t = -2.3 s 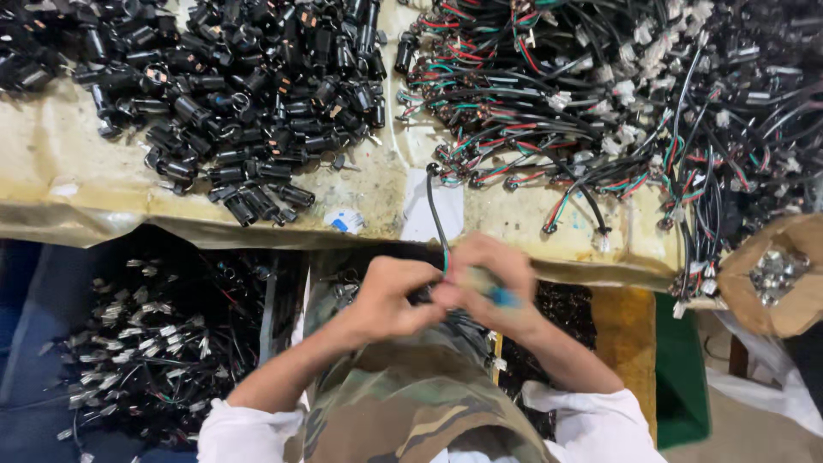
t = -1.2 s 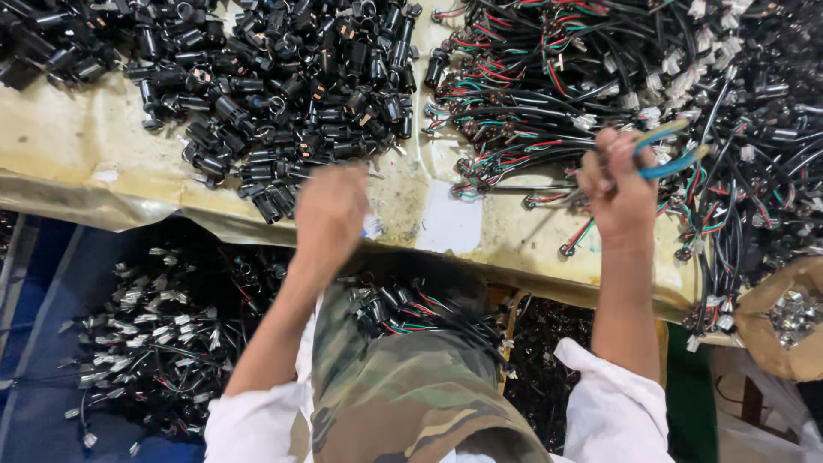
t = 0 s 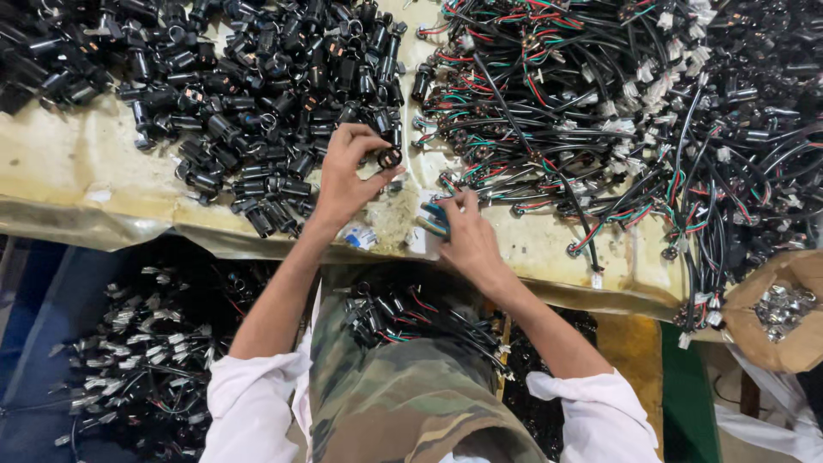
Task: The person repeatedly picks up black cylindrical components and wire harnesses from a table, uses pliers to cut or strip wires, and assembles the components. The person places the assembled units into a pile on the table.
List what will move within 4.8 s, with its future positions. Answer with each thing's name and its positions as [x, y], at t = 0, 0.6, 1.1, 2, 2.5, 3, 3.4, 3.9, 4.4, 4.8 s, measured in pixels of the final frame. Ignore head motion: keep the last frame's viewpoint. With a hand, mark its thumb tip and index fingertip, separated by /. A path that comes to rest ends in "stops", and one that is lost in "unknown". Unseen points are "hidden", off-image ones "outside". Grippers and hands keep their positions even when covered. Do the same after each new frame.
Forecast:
blue and yellow handled pliers: [435, 219] [443, 232] [449, 244] [551, 309] [562, 306] [442, 237] [436, 232] [653, 209] [513, 254] [468, 278]
black cylindrical switch: [387, 157] [406, 222] [410, 232] [460, 351] [463, 342] [382, 311] hidden hidden hidden hidden
black wire harness: [495, 195] [498, 193] [507, 203] [464, 270] [462, 269] [434, 329] hidden hidden hidden hidden
black cylindrical switch: hidden [358, 187] [358, 187] [358, 187] [358, 187] [358, 187] [362, 194] [408, 231] [416, 244] [420, 286]
black wire harness: hidden hidden hidden hidden hidden [514, 201] [511, 197] [531, 158] [454, 198] [429, 245]
left hand: [395, 172]/[385, 147] [405, 215]/[420, 225] [431, 244]/[434, 231] [476, 363]/[466, 340] [481, 356]/[464, 334] [396, 342]/[403, 314] [362, 206]/[360, 181] [413, 236]/[419, 229] [429, 263]/[433, 247] [437, 309]/[432, 290]
right hand: [449, 240]/[444, 206] [454, 248]/[446, 221] [448, 248]/[452, 228] [609, 326]/[540, 330] [585, 298]/[535, 317] [445, 240]/[449, 223] [444, 242]/[444, 223] [587, 215]/[581, 211] [461, 257]/[478, 250] [436, 294]/[449, 280]

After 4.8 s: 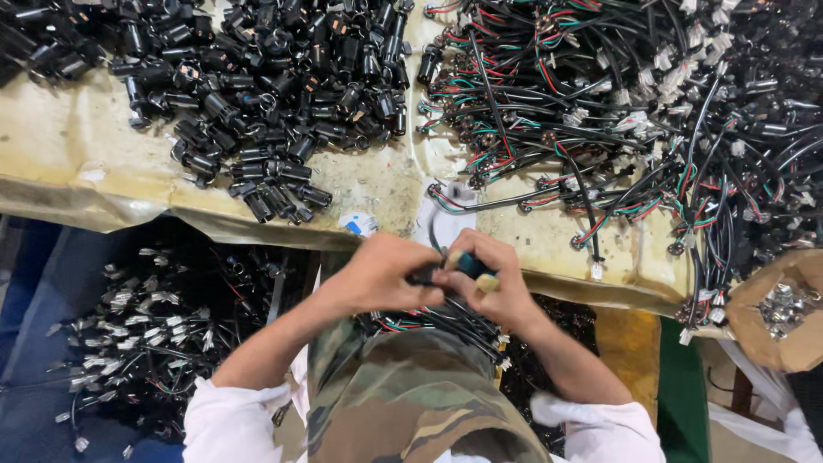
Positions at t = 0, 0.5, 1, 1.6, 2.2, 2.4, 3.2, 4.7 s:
blue and yellow handled pliers: [473, 269] [480, 259] [469, 278] [481, 261] [548, 277] [468, 294] [547, 368] [502, 236]
black cylindrical switch: [423, 275] [424, 264] [406, 237] [405, 267] [420, 275] [425, 297] [455, 333] hidden
black wire harness: [433, 234] [454, 221] [441, 227] [439, 228] [473, 219] [436, 235] [485, 271] hidden
left hand: [440, 299]/[435, 280] [450, 258]/[446, 258] [430, 226]/[429, 229] [434, 276]/[439, 249] [449, 290]/[440, 271] [438, 319]/[434, 299] [475, 358]/[469, 336] [445, 281]/[451, 254]
right hand: [440, 284]/[453, 271] [448, 254]/[458, 250] [431, 279]/[443, 265] [446, 261]/[454, 251] [480, 266]/[483, 258] [452, 297]/[449, 282] [549, 386]/[517, 352] [463, 243]/[473, 238]

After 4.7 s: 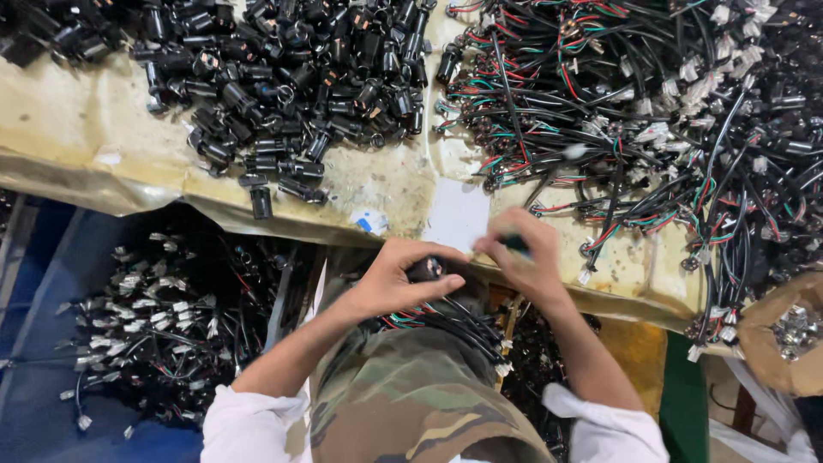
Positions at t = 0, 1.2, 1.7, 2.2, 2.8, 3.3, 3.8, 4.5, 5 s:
blue and yellow handled pliers: [514, 242] [558, 212] [481, 223] [473, 214] [554, 277] [516, 298] [597, 335] [631, 116] [477, 225]
black cylindrical switch: [428, 269] [415, 317] hidden hidden hidden hidden hidden hidden hidden
black wire harness: [540, 186] [462, 331] hidden hidden hidden hidden hidden hidden hidden
black cylindrical switch: hidden hidden [325, 122] [407, 170] [448, 266] [458, 298] [455, 322] hidden hidden
black wire harness: hidden [588, 196] [534, 149] [543, 159] [530, 193] [515, 204] [487, 243] [496, 361] hidden
left hand: [455, 285]/[463, 258] [414, 343]/[430, 325] [346, 141]/[347, 120] [412, 186]/[412, 162] [474, 302]/[469, 265] [476, 322]/[477, 301] [473, 328]/[470, 313] [409, 339]/[421, 316] [430, 128]/[408, 122]
right hand: [474, 247]/[485, 242] [548, 218]/[562, 207] [475, 228]/[490, 218] [472, 219]/[478, 207] [498, 266]/[518, 256] [493, 305]/[500, 292] [549, 346]/[537, 325] [611, 115]/[636, 132] [492, 210]/[494, 201]

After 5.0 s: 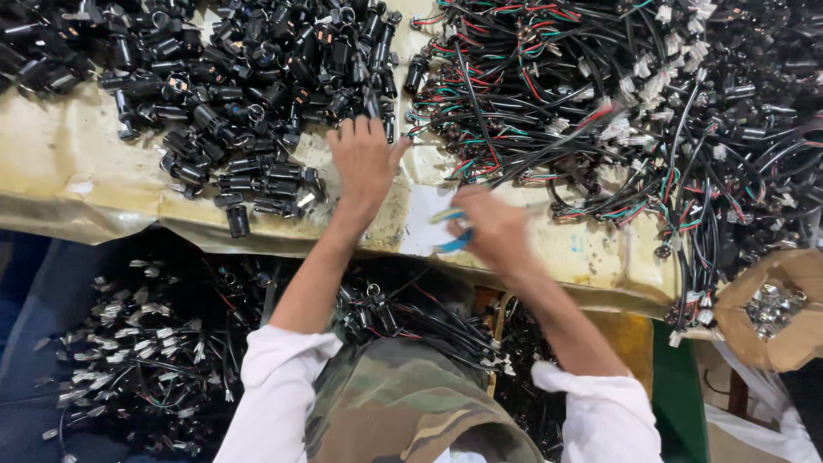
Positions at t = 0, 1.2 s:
blue and yellow handled pliers: [453, 231] [464, 283]
black cylindrical switch: [365, 125] [426, 304]
black wire harness: [540, 157] [437, 213]
left hand: [402, 141]/[381, 137] [436, 318]/[437, 301]
right hand: [465, 216]/[467, 208] [441, 295]/[451, 278]

